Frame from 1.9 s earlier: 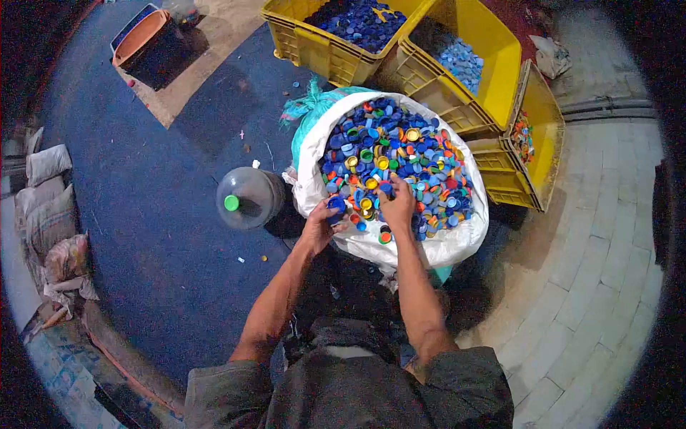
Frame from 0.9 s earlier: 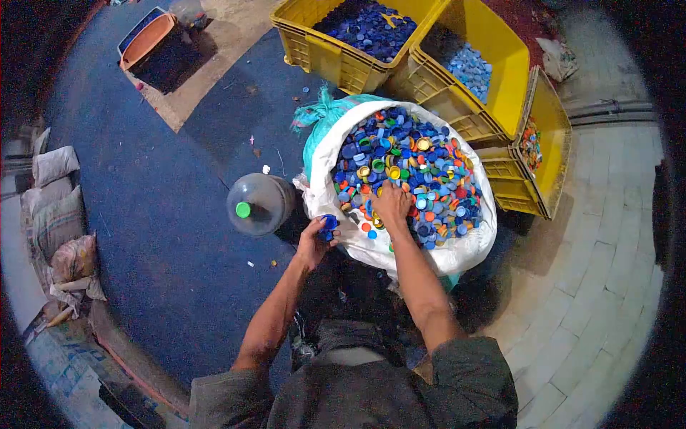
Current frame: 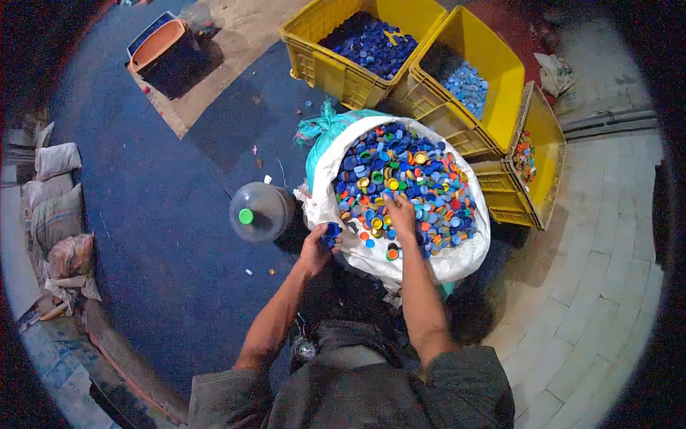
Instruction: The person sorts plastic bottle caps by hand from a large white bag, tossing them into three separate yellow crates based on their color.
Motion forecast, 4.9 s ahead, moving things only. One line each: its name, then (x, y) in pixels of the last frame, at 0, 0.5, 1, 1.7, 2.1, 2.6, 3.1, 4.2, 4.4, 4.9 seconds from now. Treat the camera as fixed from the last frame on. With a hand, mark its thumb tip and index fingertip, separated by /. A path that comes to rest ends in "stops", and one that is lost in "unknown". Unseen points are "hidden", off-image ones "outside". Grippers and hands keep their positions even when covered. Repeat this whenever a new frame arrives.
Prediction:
handful of dark blue bottle caps: (331, 234) (354, 230) (376, 179) hidden hidden hidden hidden hidden hidden hidden
handful of dark blue bottle caps: hidden (413, 243) (401, 211) hidden hidden hidden hidden hidden hidden hidden
handful of yellow bottle caps: hidden hidden hidden hidden hidden hidden hidden (398, 225) (403, 245) (407, 268)
left hand: (325, 225)/(333, 226) (348, 213)/(361, 216) (376, 168)/(383, 170) (324, 180)/(328, 185) (350, 232)/(346, 229) (379, 238)/(378, 219) (382, 233)/(378, 214) (363, 220)/(358, 220) (372, 208)/(364, 204) (384, 200)/(363, 195)
right hand: (384, 198)/(387, 199) (420, 229)/(410, 230) (409, 203)/(403, 199) (410, 222)/(406, 216) (401, 270)/(405, 271) (398, 281)/(404, 278) (399, 286)/(405, 283) (391, 226)/(408, 217) (406, 245)/(405, 238) (419, 260)/(412, 255)

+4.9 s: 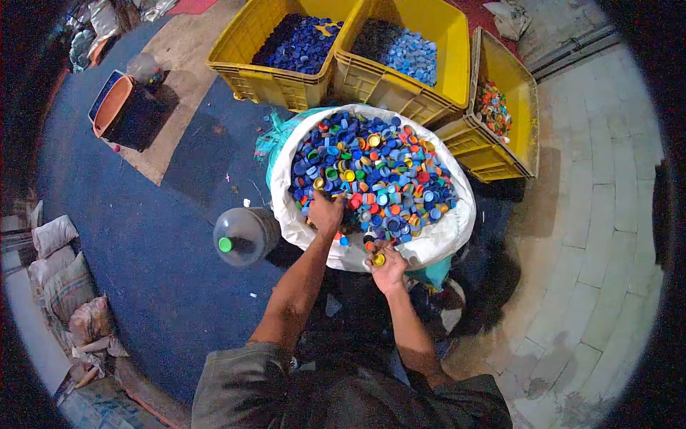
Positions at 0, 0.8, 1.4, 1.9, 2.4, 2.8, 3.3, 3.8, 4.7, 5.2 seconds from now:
handful of yellow bottle caps: hidden (304, 221) (286, 234) (367, 241) (425, 253) hidden hidden hidden hidden hidden
handful of yellow bottle caps: (378, 260) (345, 216) (321, 186) (407, 250) (431, 277) hidden hidden hidden hidden hidden
left hand: (342, 195)/(320, 196) (295, 210)/(310, 206) (273, 223)/(291, 218) (357, 211)/(374, 215) (433, 229)/(440, 239) (555, 120)/(554, 136) (335, 200)/(341, 200) (305, 268)/(304, 277) (309, 248)/(312, 252) (314, 248)/(316, 250)
right hand: (389, 248)/(381, 244) (338, 201)/(340, 190) (322, 184)/(323, 181) (419, 234)/(410, 231) (443, 272)/(438, 268) (568, 196)/(566, 186) (431, 238)/(436, 230) (366, 224)/(364, 210) (357, 206)/(352, 194) (355, 208)/(353, 197)

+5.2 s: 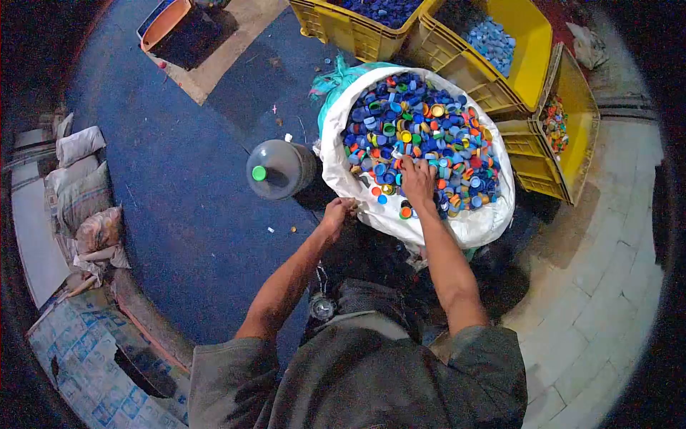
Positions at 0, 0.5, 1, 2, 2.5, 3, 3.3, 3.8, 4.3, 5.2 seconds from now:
handful of red bottle caps: hidden (415, 184) (444, 226) (434, 238) (423, 184) (429, 182) (452, 223) (449, 252) (452, 248) (457, 241)
handful of red bottle caps: hidden hidden hidden (398, 165) (334, 222) hidden hidden hidden (417, 222) (413, 215)
left hand: (353, 197)/(354, 201) (370, 194)/(367, 192) (401, 176)/(395, 158) (408, 172)/(400, 162) (335, 202)/(339, 210) (377, 217)/(373, 213) (403, 223)/(400, 209) (410, 217)/(406, 205) (428, 205)/(431, 212) (419, 196)/(426, 208)
right hand: (405, 170)/(405, 158) (413, 189)/(422, 178) (451, 230)/(449, 219) (444, 233)/(442, 231) (422, 187)/(432, 183) (434, 181)/(441, 178) (455, 219)/(455, 212) (458, 249)/(453, 244) (453, 242)/(458, 238) (466, 237)/(463, 229)

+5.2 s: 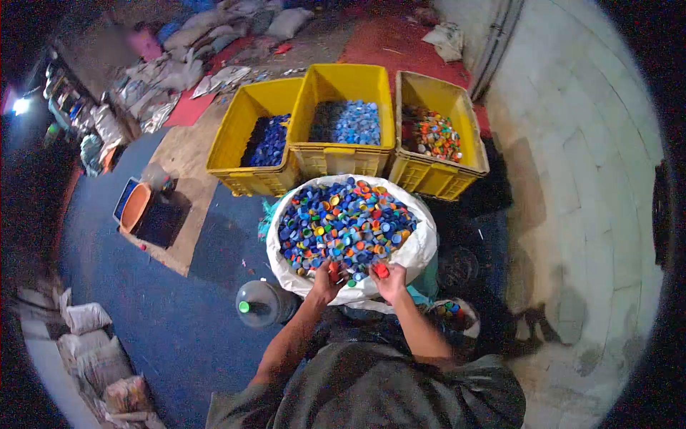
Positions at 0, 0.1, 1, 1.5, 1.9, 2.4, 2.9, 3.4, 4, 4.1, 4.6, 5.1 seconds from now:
handful of red bottle caps: (333, 271) (347, 270) hidden hidden hidden hidden hidden hidden hidden hidden hidden hidden
handful of light blue bottle caps: hidden hidden hidden hidden hidden hidden (343, 243) (350, 258) (367, 279) (369, 282) (374, 283) (366, 261)
left hand: (329, 257)/(340, 262) (343, 254)/(357, 257) (335, 232)/(335, 236) (315, 291)/(316, 294) (302, 295)/(302, 301) (286, 301)/(287, 305) (287, 293)/(287, 297) (301, 277)/(302, 277) (321, 246)/(314, 238) (321, 244)/(316, 234) (327, 238)/(325, 228) (314, 250)/(318, 251)
right hand: (386, 263)/(380, 260) (395, 272)/(389, 268) (411, 260)/(414, 255) (367, 270)/(370, 264) (348, 247)/(347, 235) (346, 244)/(342, 231) (342, 247)/(344, 234) (349, 251)/(350, 247) (373, 269)/(369, 273) (374, 273)/(371, 276) (378, 274)/(375, 278) (360, 261)/(366, 257)

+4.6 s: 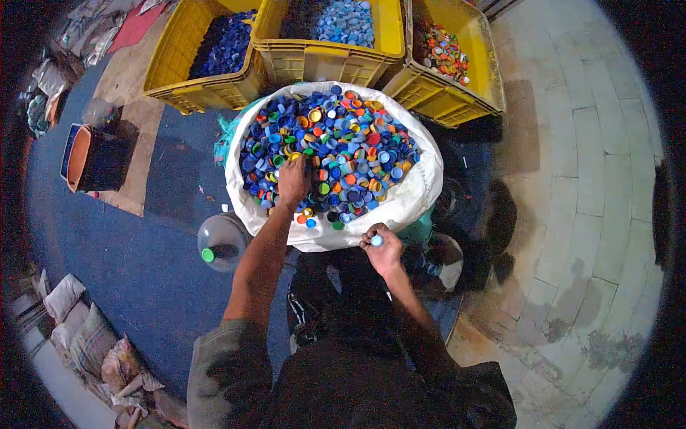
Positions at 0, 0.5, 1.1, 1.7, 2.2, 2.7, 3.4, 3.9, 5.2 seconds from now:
handful of light blue bottle caps: (376, 240) (361, 205) (349, 184) (385, 200) (396, 220) (392, 204) hidden hidden hidden
handful of light blue bottle caps: hidden (292, 195) (304, 243) (327, 234) (349, 225) (358, 201) hidden hidden hidden
left hand: (308, 171)/(305, 157) (292, 190)/(296, 190) (304, 222)/(303, 228) (339, 217)/(334, 216) (348, 205)/(354, 201) (354, 185)/(367, 183) (297, 8)/(312, 24) (285, 228)/(289, 231) (272, 220)/(271, 220)
right hand: (382, 229)/(378, 233) (354, 204)/(361, 199) (346, 184)/(352, 175) (394, 187)/(385, 182) (401, 210)/(392, 197) (402, 199)/(390, 185) (464, 53)/(461, 53) (357, 219)/(362, 216) (335, 190)/(335, 183)

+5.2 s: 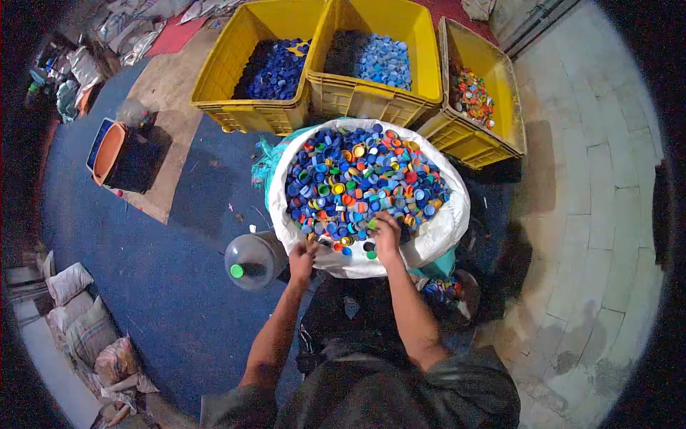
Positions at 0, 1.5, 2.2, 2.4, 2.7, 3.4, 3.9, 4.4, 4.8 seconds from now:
handful of green bottle caps: (373, 224) hidden (398, 198) (397, 210) (397, 221) (406, 237) (422, 259) hidden hidden
handful of green bottle caps: hidden (329, 216) hidden hidden hidden (360, 229) (361, 222) (362, 216) (329, 246)
left hand: (315, 244)/(313, 244) (332, 218)/(331, 215) (337, 232)/(335, 235) (350, 227)/(346, 233) (379, 221)/(377, 225) (377, 226)/(364, 220) (379, 214)/(372, 198) (370, 217)/(360, 208) (325, 236)/(332, 234)
right hand: (377, 221)/(377, 215) (397, 195)/(390, 186) (390, 205)/(396, 193) (391, 215)/(397, 204) (389, 228)/(393, 212) (401, 243)/(402, 233) (431, 253)/(425, 251) (406, 226)/(408, 227) (370, 202)/(382, 202)

